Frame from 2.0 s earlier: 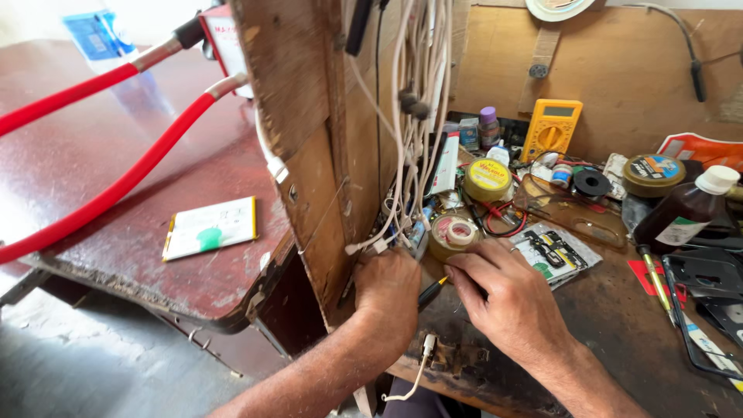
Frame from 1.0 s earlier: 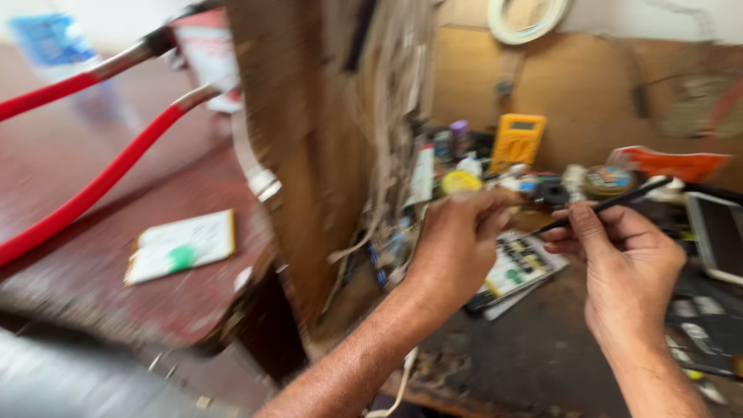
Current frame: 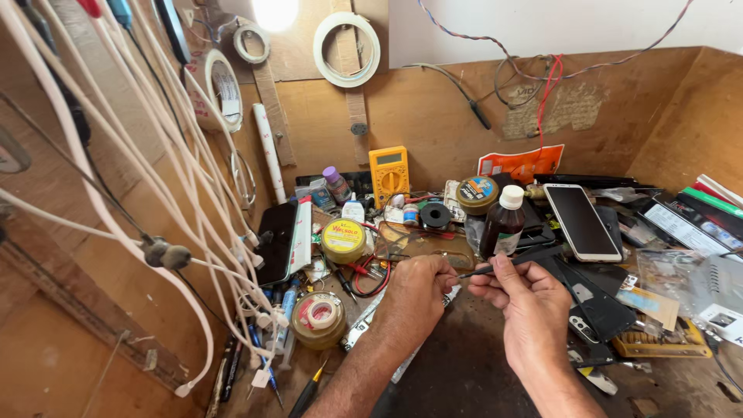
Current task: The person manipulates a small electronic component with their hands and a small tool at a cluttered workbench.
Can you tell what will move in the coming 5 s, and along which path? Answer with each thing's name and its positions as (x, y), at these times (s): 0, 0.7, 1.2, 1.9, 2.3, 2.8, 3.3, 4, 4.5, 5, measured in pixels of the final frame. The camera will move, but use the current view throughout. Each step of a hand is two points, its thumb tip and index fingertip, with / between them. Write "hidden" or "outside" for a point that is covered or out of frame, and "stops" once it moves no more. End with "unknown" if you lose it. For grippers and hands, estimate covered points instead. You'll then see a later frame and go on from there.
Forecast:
black tweezers: (511, 262) (570, 251) (574, 258) (511, 271) (517, 277) (495, 255) (488, 263) (487, 271) (481, 274) (481, 277)
small black circuit board: hidden hidden hidden (434, 290) (440, 287) (427, 260) (430, 262) (432, 269) stops
left hand: (448, 275)/(449, 277) (470, 268)/(465, 268) (455, 249)/(467, 244) (420, 312)/(421, 289) (425, 294)/(419, 278) (414, 248)/(423, 240) (414, 250)/(422, 243) stops
right hand: (505, 259)/(499, 269) (561, 246)/(555, 253) (557, 252)/(549, 255) (495, 277)/(494, 269) (500, 273)/(502, 270) (470, 250)/(471, 242) (453, 253)/(456, 250) (451, 261)/(454, 257) stops

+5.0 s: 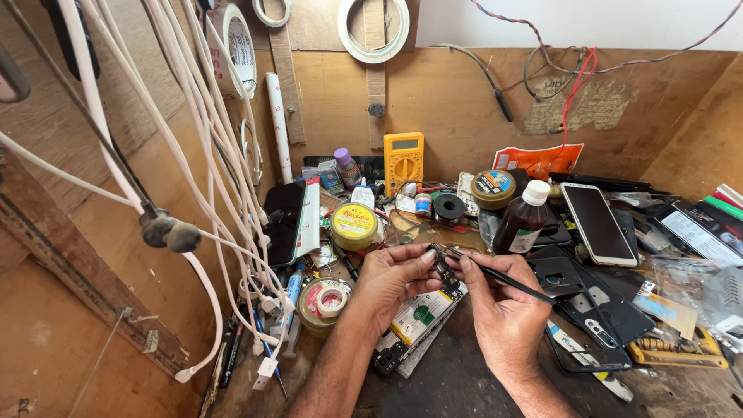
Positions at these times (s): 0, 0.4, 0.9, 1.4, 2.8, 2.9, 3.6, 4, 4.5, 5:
black tweezers: (502, 278) (501, 278) (504, 278) (508, 275) (533, 258) (533, 258) (524, 257) (528, 258) (531, 260) (538, 259)
small black circuit board: (443, 271) (443, 271) (444, 271) (447, 272) (442, 257) (438, 259) (433, 245) stops
left hand: (429, 257)/(434, 250) (430, 257)/(435, 250) (431, 258)/(435, 251) (433, 260)/(438, 253) (427, 245)/(435, 244) (422, 241)/(433, 241) (456, 237)/(453, 250) stops
right hand: (466, 265)/(470, 257) (469, 265)/(472, 258) (470, 264)/(474, 258) (474, 262)/(477, 258) (517, 246)/(514, 245) (518, 246)/(513, 245) (515, 247)/(507, 249) (515, 248)/(506, 250) (516, 248)/(507, 250) (528, 246)/(521, 248)

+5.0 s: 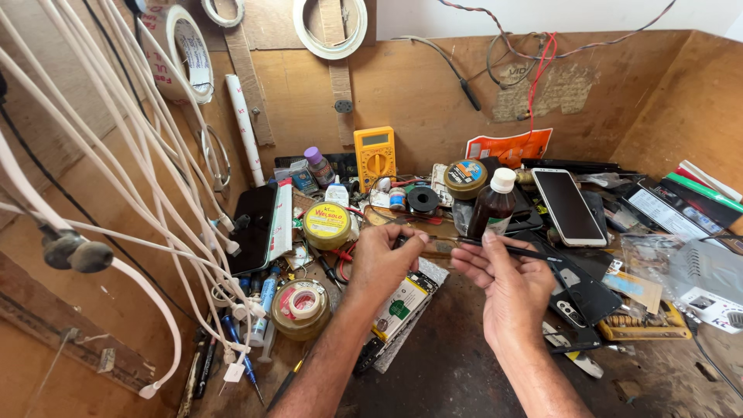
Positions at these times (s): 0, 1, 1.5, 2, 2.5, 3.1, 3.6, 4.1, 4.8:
black tweezers: (505, 248) (521, 245) (464, 323) (470, 330) stops
small black circuit board: (402, 242) (400, 235) (411, 230) (401, 227) (415, 232) (415, 229) (402, 229) (412, 234) (414, 228)
left hand: (427, 235)/(426, 241) (405, 220)/(412, 217) (406, 223)/(408, 219) (405, 223)/(407, 216) (409, 224)/(410, 219) (411, 221)/(406, 210) (397, 222)/(393, 210) (404, 229)/(400, 216) (408, 223)/(402, 212)
right hand: (494, 236)/(488, 238) (495, 230)/(487, 234) (445, 330)/(476, 331) (503, 257)/(515, 258) (429, 264)/(443, 268) (362, 312)/(371, 296) outside/(211, 405) (286, 348)/(293, 344) (315, 334)/(321, 329)

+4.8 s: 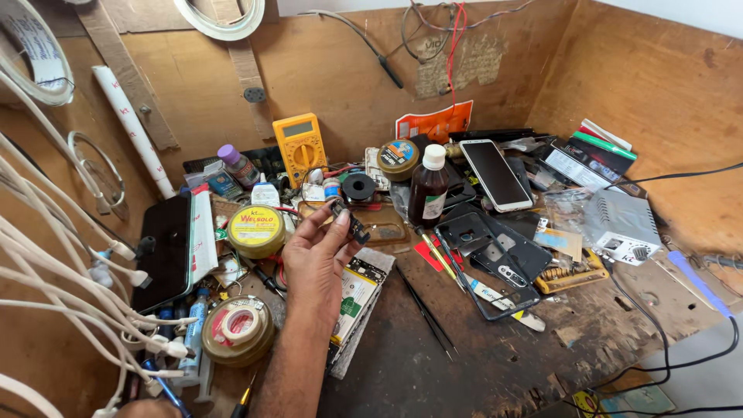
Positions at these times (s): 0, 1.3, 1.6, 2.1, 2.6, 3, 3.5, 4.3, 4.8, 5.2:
small black circuit board: (349, 222) (357, 224) (354, 222) (360, 215) (352, 222) (348, 226) (346, 238) (340, 233) (335, 224) (325, 220)
small metal-handled brush: hidden outside outside outside outside outside (412, 315) (358, 235) (344, 236) (341, 230)
left hand: (342, 218)/(335, 207) (348, 220)/(344, 208) (345, 219)/(342, 207) (351, 211)/(348, 203) (343, 219)/(339, 207) (336, 220)/(341, 209) (338, 234)/(333, 215) (321, 225)/(325, 214) (318, 223)/(318, 212) (317, 223)/(315, 216)
right hand: (257, 358)/(264, 351) outside outside outside outside outside (425, 312)/(409, 333) (372, 266)/(362, 226) (351, 265)/(346, 225) (340, 264)/(344, 221)

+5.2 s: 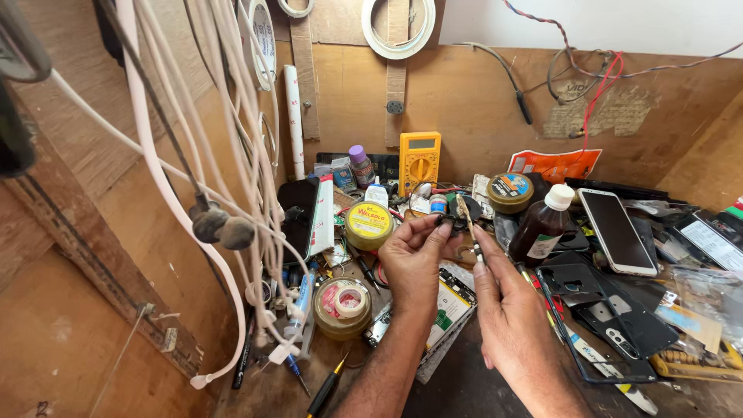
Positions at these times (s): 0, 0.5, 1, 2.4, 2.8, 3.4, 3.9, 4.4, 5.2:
small black circuit board: (452, 224) (453, 230) (452, 226) (447, 223) (447, 224) (445, 231) (445, 240) (440, 239) (454, 232)
small metal-handled brush: (472, 236) (467, 239) (467, 238) (462, 243) (463, 245) (487, 240) (457, 253) (457, 255) (477, 246)
right hand: (470, 266)/(476, 229) (469, 269)/(467, 229) (471, 274)/(472, 238) (464, 272)/(463, 234) (466, 269)/(462, 229) (493, 272)/(492, 238) (467, 289)/(464, 243) (465, 292)/(464, 247) (480, 283)/(481, 242)

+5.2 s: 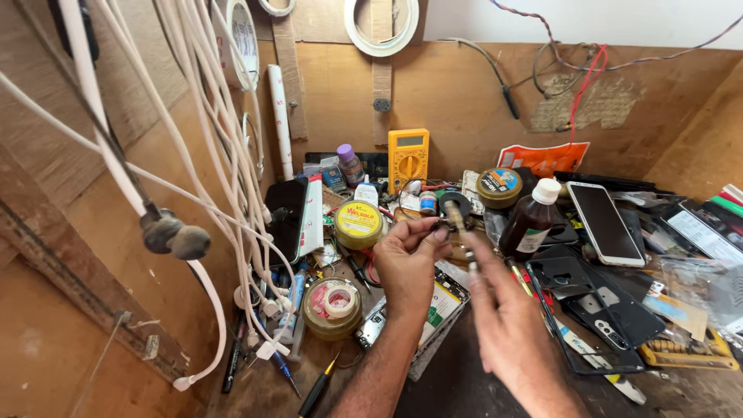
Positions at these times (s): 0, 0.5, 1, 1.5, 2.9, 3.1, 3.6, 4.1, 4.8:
small black circuit board: (442, 228) (440, 229) (435, 229) (439, 232) (439, 224) (441, 226) (446, 224) (459, 235) (455, 240)
small metal-handled brush: (464, 242) (456, 240) (445, 242) (451, 246) (471, 240) (503, 238) (501, 240) (505, 224) (504, 224)
left hand: (442, 229)/(439, 222) (439, 229)/(437, 224) (437, 228)/(435, 225) (436, 230)/(434, 224) (436, 227)/(433, 222) (434, 229)/(432, 222) (426, 225)/(435, 224) (434, 229)/(447, 227) (442, 233)/(449, 226)
right hand: (467, 278)/(469, 237) (463, 277)/(460, 239) (454, 273)/(451, 232) (456, 276)/(454, 232) (473, 268)/(471, 229) (503, 271)/(510, 241) (498, 267)/(489, 256) (491, 240)/(489, 247) (483, 246)/(479, 268)

